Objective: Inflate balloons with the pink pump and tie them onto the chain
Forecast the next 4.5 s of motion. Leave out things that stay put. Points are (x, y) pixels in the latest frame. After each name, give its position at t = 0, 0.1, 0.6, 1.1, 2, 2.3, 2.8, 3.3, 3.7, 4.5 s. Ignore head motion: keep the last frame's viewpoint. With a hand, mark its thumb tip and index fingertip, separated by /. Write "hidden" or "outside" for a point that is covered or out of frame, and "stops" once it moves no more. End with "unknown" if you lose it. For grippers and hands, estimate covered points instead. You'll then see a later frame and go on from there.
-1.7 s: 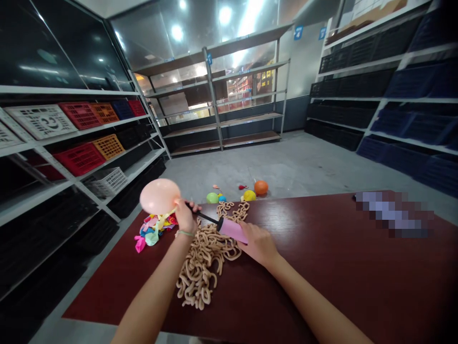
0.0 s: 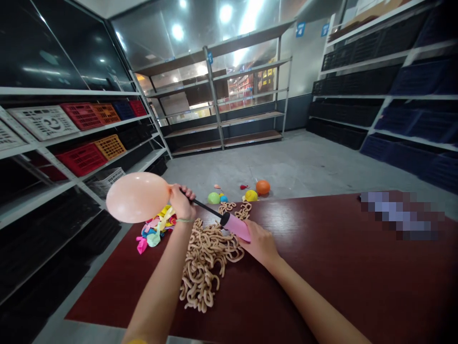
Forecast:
peach balloon: (138, 197) (159, 178) (140, 196) (178, 202) (164, 197) (160, 197) (180, 184) (178, 175) (152, 181) (134, 209)
left hand: (182, 182)/(182, 189) (199, 185)/(199, 193) (177, 189)/(176, 197) (210, 201)/(211, 209) (197, 198)/(198, 207) (198, 192)/(200, 201) (202, 195)/(209, 202) (216, 190)/(218, 196) (189, 189)/(188, 195) (192, 191)/(193, 197)

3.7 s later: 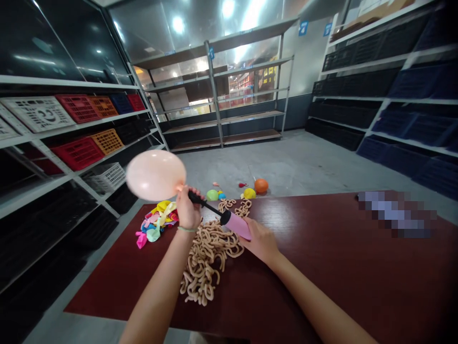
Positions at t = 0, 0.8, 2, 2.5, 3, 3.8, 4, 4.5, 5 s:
peach balloon: (156, 175) (138, 202) (196, 173) (169, 160) (155, 199) (165, 183) (101, 204) (166, 172) (196, 172)
left hand: (193, 185)/(191, 190) (196, 186)/(196, 192) (212, 193)/(214, 201) (208, 180)/(212, 190) (203, 192)/(207, 199) (194, 187)/(198, 197) (184, 178)/(189, 188) (198, 186)/(202, 195) (212, 190)/(216, 201)

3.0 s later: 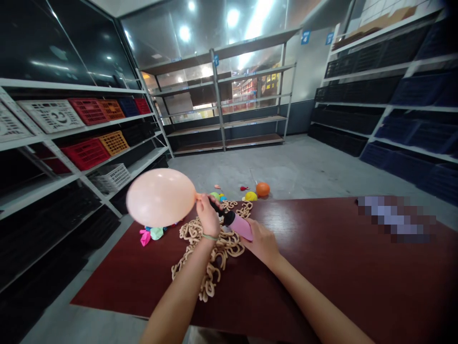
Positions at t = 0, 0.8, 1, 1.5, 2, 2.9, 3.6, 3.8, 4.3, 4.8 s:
peach balloon: (161, 197) (170, 182) (114, 199) (172, 172) (199, 172) (181, 173) (165, 178) (136, 203) (177, 188) (179, 177)
left hand: (206, 191)/(209, 198) (197, 187)/(201, 196) (189, 177)/(193, 187) (202, 186)/(205, 194) (215, 190)/(218, 200) (201, 190)/(201, 198) (192, 187)/(192, 195) (186, 182)/(186, 190) (197, 198)/(196, 205) (205, 188)/(206, 197)

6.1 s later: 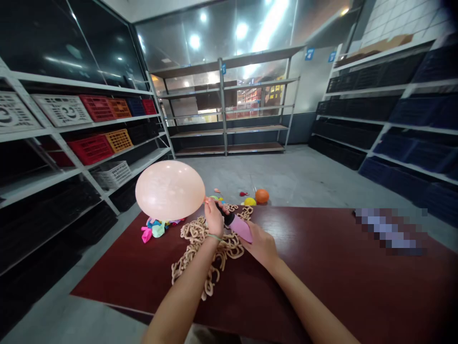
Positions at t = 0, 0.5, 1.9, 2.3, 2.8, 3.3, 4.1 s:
peach balloon: (170, 190) (138, 185) (217, 188) (214, 184) (221, 191) (231, 184) (228, 193)
pink hand pump: (239, 226) (242, 226) (245, 231) (254, 232) stops
left hand: (212, 195)/(217, 202) (180, 190)/(186, 195) (211, 215)/(211, 220) (214, 217)/(211, 223) (210, 212)/(213, 219) (209, 210)/(210, 220) (209, 212)/(212, 216)
right hand: (243, 236)/(245, 222) (245, 236)/(249, 220) (242, 229)/(235, 218) (212, 216)/(197, 211) (214, 210)/(207, 207) (220, 206)/(207, 207) (220, 247)/(211, 246)

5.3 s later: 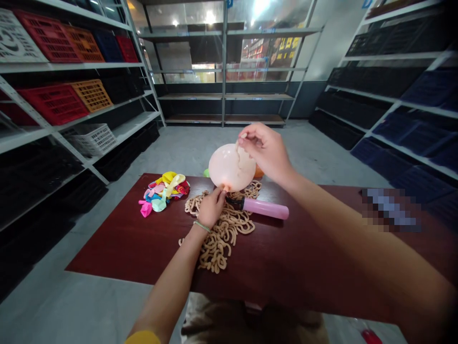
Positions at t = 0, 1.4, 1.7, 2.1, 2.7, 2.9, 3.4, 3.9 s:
peach balloon: (232, 167) (228, 162) (237, 157) (231, 166) (239, 171) stops
tan chain link: (238, 153) (237, 189) (238, 193) (239, 194) (239, 194) (241, 194) (242, 198) (240, 199)
left hand: (226, 193)/(228, 193) (227, 192)/(230, 195) (232, 196)/(233, 198) (233, 196)/(234, 200) (229, 193)/(227, 194) (231, 196)/(231, 195) (235, 202)/(241, 202) (239, 205)/(237, 206)
right hand: (240, 139)/(239, 140) (244, 190)/(242, 192) (243, 188)/(243, 191) (245, 188)/(245, 191) (253, 187)/(250, 188) (255, 185)/(253, 186) (252, 187)/(248, 187) (245, 191)/(243, 191)

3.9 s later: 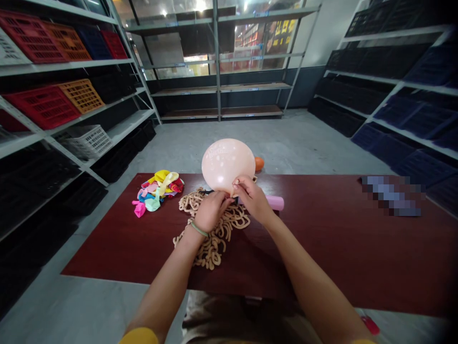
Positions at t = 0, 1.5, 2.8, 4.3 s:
peach balloon: (228, 165) (229, 166) (216, 166) (230, 165)
tan chain link: (232, 194) (220, 197) (219, 200) (213, 194)
left hand: (232, 200)/(230, 201) (226, 191)/(226, 192) (221, 196)/(220, 193) (214, 188)/(213, 189)
right hand: (236, 185)/(234, 186) (237, 188)/(232, 183) (228, 194)/(223, 190) (235, 190)/(231, 192)

